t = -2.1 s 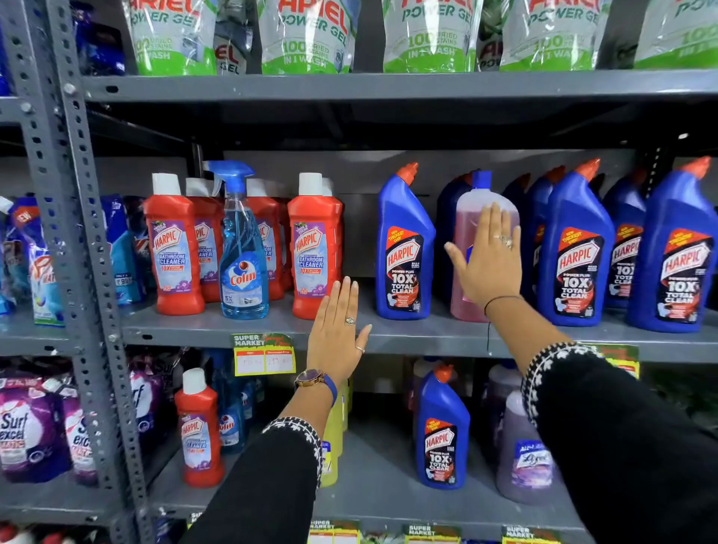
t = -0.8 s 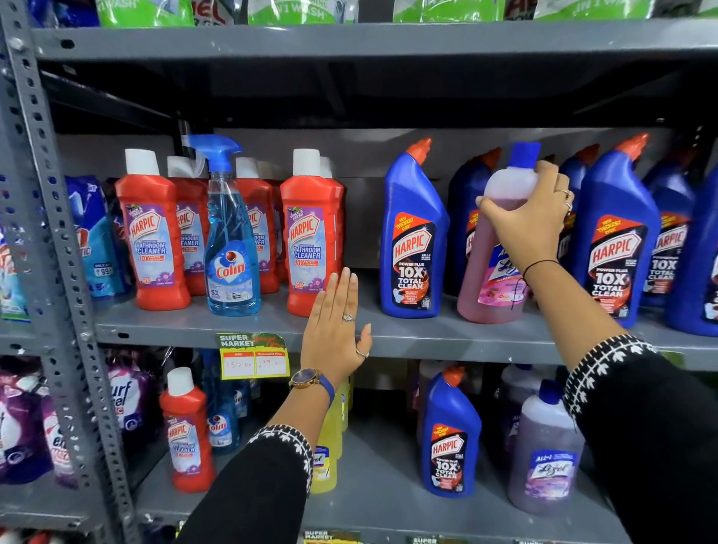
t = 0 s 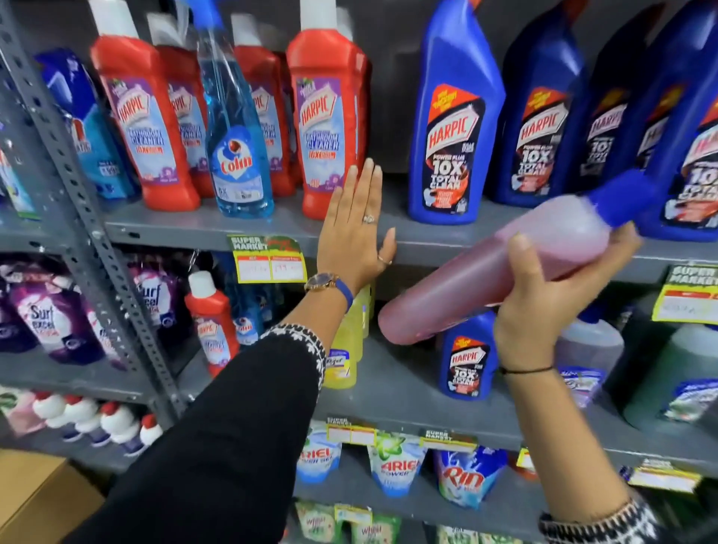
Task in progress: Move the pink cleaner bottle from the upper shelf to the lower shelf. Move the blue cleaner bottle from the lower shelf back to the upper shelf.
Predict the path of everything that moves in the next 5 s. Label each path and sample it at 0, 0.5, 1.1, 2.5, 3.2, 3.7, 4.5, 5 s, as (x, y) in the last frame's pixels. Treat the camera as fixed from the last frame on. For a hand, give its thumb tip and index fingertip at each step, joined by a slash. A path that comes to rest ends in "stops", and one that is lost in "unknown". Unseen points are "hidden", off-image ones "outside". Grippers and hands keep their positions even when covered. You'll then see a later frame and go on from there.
pink Lizol cleaner bottle: (510, 265) (395, 342) (392, 344) (401, 353) stops
blue Harpic cleaner bottle: (469, 352) (469, 352) (469, 352) (542, 256) (597, 125) (581, 124) (582, 120) (570, 118)
right hand: (517, 235)/(595, 215) (376, 326)/(411, 300) (375, 328)/(410, 302) (516, 232)/(602, 169) (568, 64)/outside (554, 71)/(633, 10) (520, 180)/(648, 128) (525, 166)/(648, 129)

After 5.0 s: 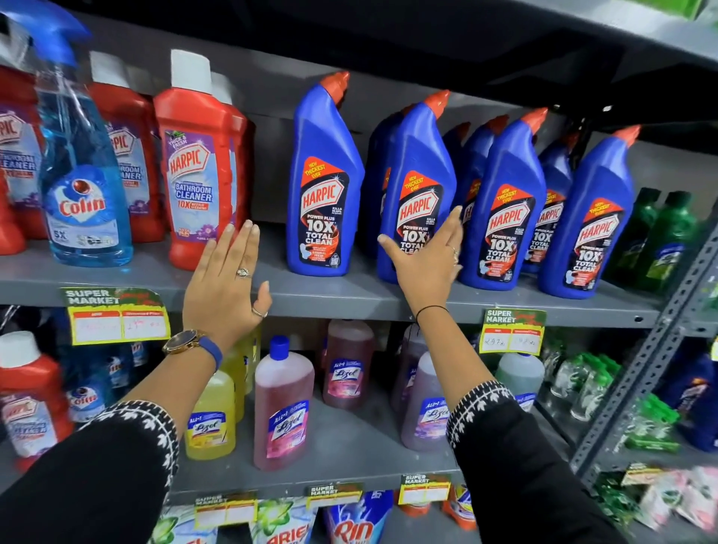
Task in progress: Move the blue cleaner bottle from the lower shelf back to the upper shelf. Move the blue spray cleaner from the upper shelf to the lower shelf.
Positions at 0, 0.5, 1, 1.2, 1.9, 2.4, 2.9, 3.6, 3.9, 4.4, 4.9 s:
pink Lizol cleaner bottle: (282, 406) (282, 406) (319, 392) (354, 389) (356, 390) (361, 395) stops
blue Colin spray bottle: (81, 151) (81, 151) (81, 151) (81, 151) (81, 151) (81, 151) (81, 151) (81, 151) (77, 146) (39, 137) outside
left hand: (261, 275)/(252, 225) (260, 277)/(253, 226) (259, 276)/(252, 225) (258, 277)/(252, 226) (259, 276)/(252, 226) (262, 280)/(252, 229) (80, 294)/(67, 233) outside outside outside outside
right hand: (382, 229)/(461, 209) (248, 399)/(308, 343) (293, 388)/(335, 352) (332, 381)/(373, 352) (334, 384)/(377, 351) (332, 444)/(378, 414) outside/(73, 479) outside/(49, 157) (29, 203)/(115, 182) (5, 207)/(94, 177) outside

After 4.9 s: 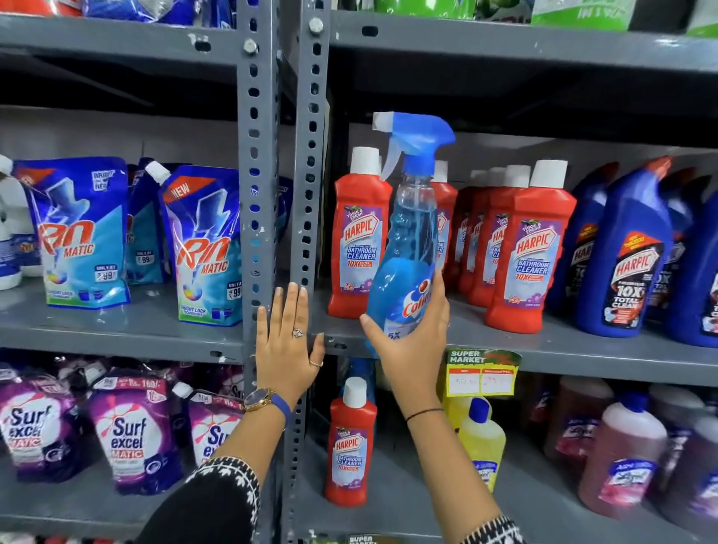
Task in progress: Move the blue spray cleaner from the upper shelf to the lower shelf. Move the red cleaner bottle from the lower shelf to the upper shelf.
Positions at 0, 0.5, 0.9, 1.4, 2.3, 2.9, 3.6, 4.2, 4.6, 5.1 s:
blue Colin spray bottle: (406, 241) (378, 378) (401, 429) (405, 433) (400, 437) stops
red Harpic bathroom cleaner bottle: (351, 443) (351, 443) (351, 443) (351, 443) (351, 437) (351, 441) (446, 296) (436, 239) (440, 240) (441, 235)
right hand: (364, 317)/(432, 271) (335, 437)/(402, 377) (363, 476)/(421, 434) (376, 476)/(426, 444) (328, 475)/(374, 449) (320, 462)/(366, 433) (399, 305)/(434, 286) (399, 262)/(468, 241) (406, 260)/(474, 243) (414, 254)/(476, 234)

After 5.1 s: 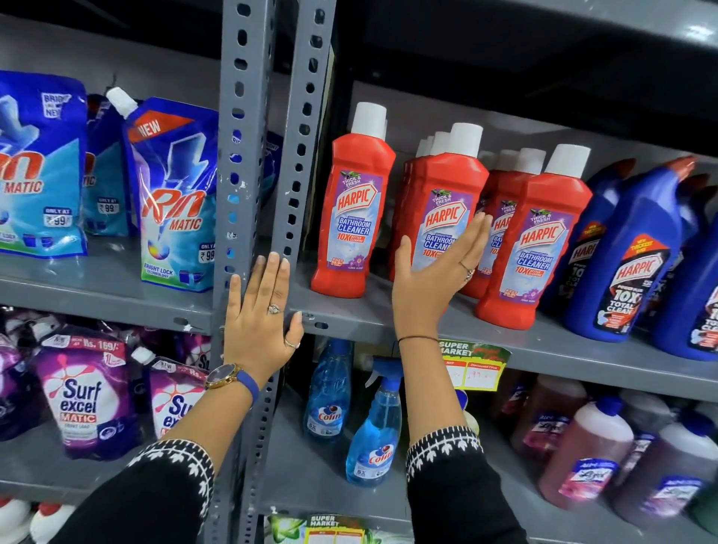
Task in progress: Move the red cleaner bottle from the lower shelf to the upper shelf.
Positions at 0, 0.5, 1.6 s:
blue Colin spray bottle: (378, 426) (378, 426) (324, 419)
right hand: (413, 233)/(483, 218) (360, 422)/(412, 405) (303, 434)/(344, 424)

